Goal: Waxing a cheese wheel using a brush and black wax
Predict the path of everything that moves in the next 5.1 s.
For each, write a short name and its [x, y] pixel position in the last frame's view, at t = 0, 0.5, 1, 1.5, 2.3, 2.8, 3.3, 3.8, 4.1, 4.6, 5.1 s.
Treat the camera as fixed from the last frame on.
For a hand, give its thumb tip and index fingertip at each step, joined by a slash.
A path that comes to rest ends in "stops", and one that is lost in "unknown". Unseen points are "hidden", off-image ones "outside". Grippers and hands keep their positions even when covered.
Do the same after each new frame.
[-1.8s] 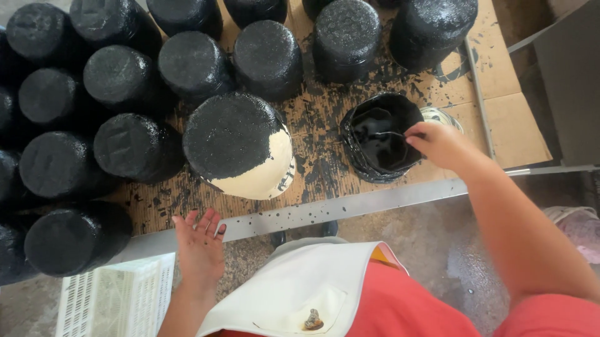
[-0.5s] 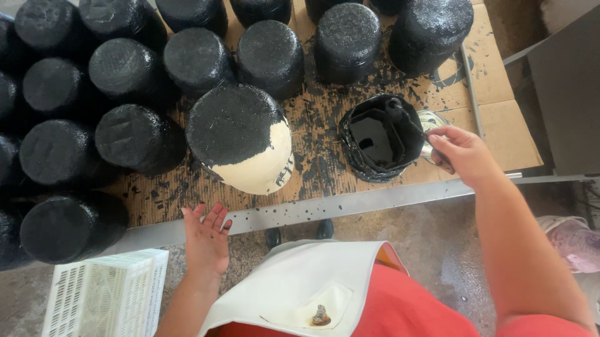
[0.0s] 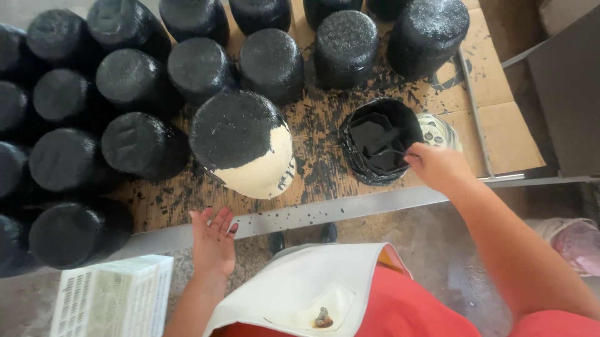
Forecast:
small wax roller with wire handle: [389, 150] [391, 156] [295, 137] [296, 130] [298, 177] [294, 126] [295, 130] [281, 114] [288, 149] [298, 152] [300, 140]
left hand: [190, 216]/[212, 209] [191, 208]/[209, 207] [188, 205]/[209, 202] [180, 208]/[204, 204] [182, 200]/[203, 203] [190, 202]/[210, 204] [185, 183]/[204, 178] [174, 125]/[210, 125] [174, 113]/[215, 114] [171, 141]/[210, 139] [176, 165]/[204, 159]
right hand: [410, 156]/[412, 158] [410, 164]/[412, 159] [328, 174]/[326, 162] [323, 163]/[318, 163] [320, 208]/[313, 206] [312, 155]/[309, 154] [314, 164]/[310, 166] [301, 157]/[300, 153] [309, 199]/[310, 190] [323, 190]/[319, 183] [318, 174]/[315, 175]

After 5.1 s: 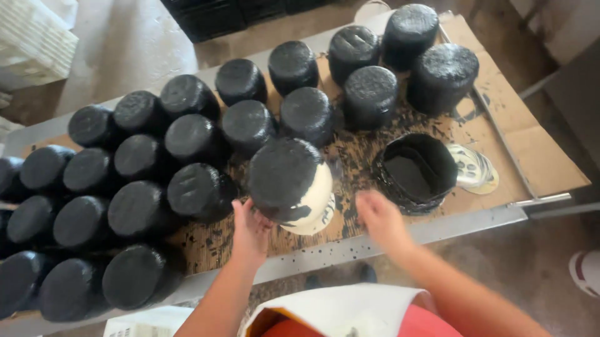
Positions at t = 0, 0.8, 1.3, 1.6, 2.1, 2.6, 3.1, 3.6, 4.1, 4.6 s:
small wax roller with wire handle: [339, 174] [335, 168] [329, 219] [292, 236] [291, 232] [291, 232] [286, 226] [294, 228] [292, 233] [295, 235]
left hand: [235, 203]/[255, 198] [241, 207]/[263, 203] [238, 215]/[256, 207] [236, 235]/[253, 229] [243, 259]/[262, 252] [255, 263]/[273, 256] [264, 263]/[281, 257] stops
right hand: [359, 203]/[356, 205] [355, 187]/[353, 189] [360, 238]/[357, 239] [327, 242]/[323, 243] [328, 244]/[321, 240] [326, 247]/[319, 242] [321, 236]/[317, 235] [330, 236]/[326, 236] [328, 247]/[322, 242] [331, 244]/[328, 243]

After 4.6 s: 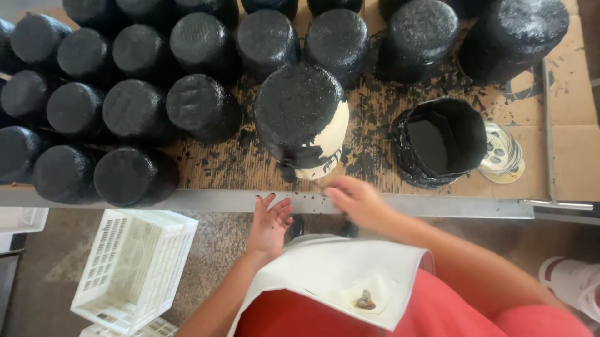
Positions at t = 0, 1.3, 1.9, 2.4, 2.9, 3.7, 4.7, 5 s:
small wax roller with wire handle: [293, 176] [333, 163] [320, 154] [328, 161] [295, 168] [337, 121] [354, 93] [352, 110]
left hand: [255, 199]/[272, 197] [258, 194]/[274, 191] [254, 191]/[272, 190] [249, 186]/[268, 185] [255, 183]/[274, 183] [246, 181]/[265, 180] [238, 147]/[256, 147] [235, 112]/[253, 114]
right hand: [328, 194]/[325, 192] [352, 203]/[348, 194] [346, 190]/[348, 181] [379, 184]/[376, 181] [363, 177]/[352, 169] [359, 169]/[356, 166] [377, 134]/[372, 134] [382, 157]/[374, 159]

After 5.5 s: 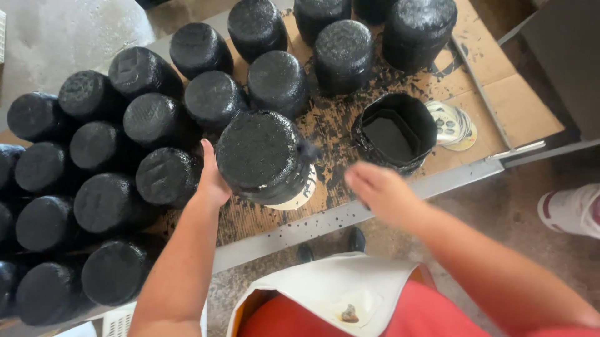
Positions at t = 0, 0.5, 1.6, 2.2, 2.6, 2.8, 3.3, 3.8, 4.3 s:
small wax roller with wire handle: [313, 154] [305, 130] [310, 141] [312, 170] [326, 173] [326, 140] [315, 144] [313, 138] [280, 211]
left hand: [203, 141]/[240, 141] [195, 175]/[231, 166] [207, 220]/[233, 205] [225, 235]/[247, 219] [229, 236]/[251, 221] [230, 238]/[253, 226] [230, 244]/[253, 230] [235, 235]/[258, 224] [222, 233]/[248, 223]
right hand: [351, 184]/[347, 189] [347, 152]/[343, 155] [346, 163]/[341, 173] [348, 194]/[345, 201] [366, 195]/[359, 200] [359, 166]/[348, 160] [348, 170]/[340, 178] [348, 160]/[340, 164] [338, 225]/[327, 233]

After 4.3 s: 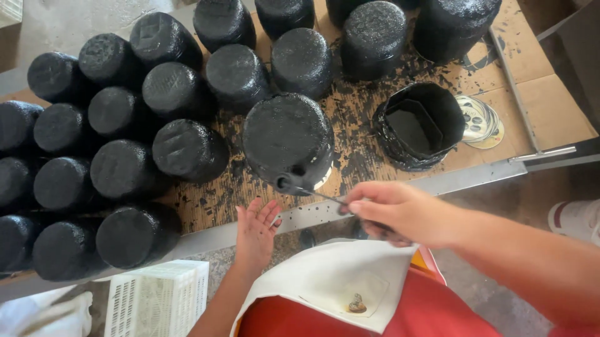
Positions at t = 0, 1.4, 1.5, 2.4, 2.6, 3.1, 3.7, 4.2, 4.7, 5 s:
small wax roller with wire handle: [298, 188] [323, 174] [317, 174] [343, 119] [325, 122] [323, 133] [332, 167] [322, 145] [329, 153] [317, 183]
left hand: [233, 207]/[258, 199] [223, 203]/[248, 200] [227, 201]/[251, 198] [233, 203]/[256, 199] [240, 203]/[262, 199] [249, 218]/[267, 214] [262, 224]/[279, 216] [269, 229]/[285, 219] [266, 238]/[282, 226] [266, 238]/[282, 227]
right hand: [356, 207]/[344, 214] [362, 191]/[362, 188] [357, 190]/[357, 187] [369, 145]/[373, 156] [348, 146]/[343, 155] [350, 154]/[344, 164] [377, 175]/[381, 196] [367, 144]/[369, 163] [375, 150]/[374, 152] [357, 187]/[356, 183]

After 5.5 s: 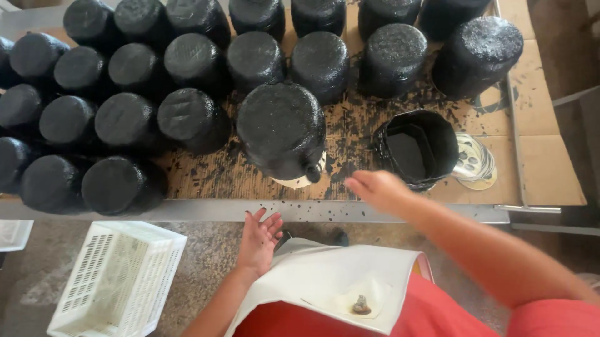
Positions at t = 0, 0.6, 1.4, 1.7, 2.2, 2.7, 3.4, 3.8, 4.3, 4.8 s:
small wax roller with wire handle: [316, 172] [341, 133] [423, 173] [417, 173] [431, 162] [391, 145] [244, 152] [247, 129] [242, 131] [265, 155]
left hand: [245, 214]/[264, 210] [258, 210]/[278, 207] [270, 204]/[283, 204] [258, 200]/[276, 200] [218, 191]/[245, 190] [206, 178]/[231, 182] [200, 174]/[220, 182] [193, 172]/[213, 179] [189, 174]/[215, 180] [186, 175]/[212, 181]
right hand: [347, 185]/[352, 179] [375, 144]/[372, 144] [427, 201]/[423, 215] [419, 200]/[412, 208] [439, 198]/[432, 208] [399, 193]/[403, 177] [265, 196]/[265, 197] [236, 176]/[248, 172] [235, 190]/[228, 190] [258, 216]/[256, 211]

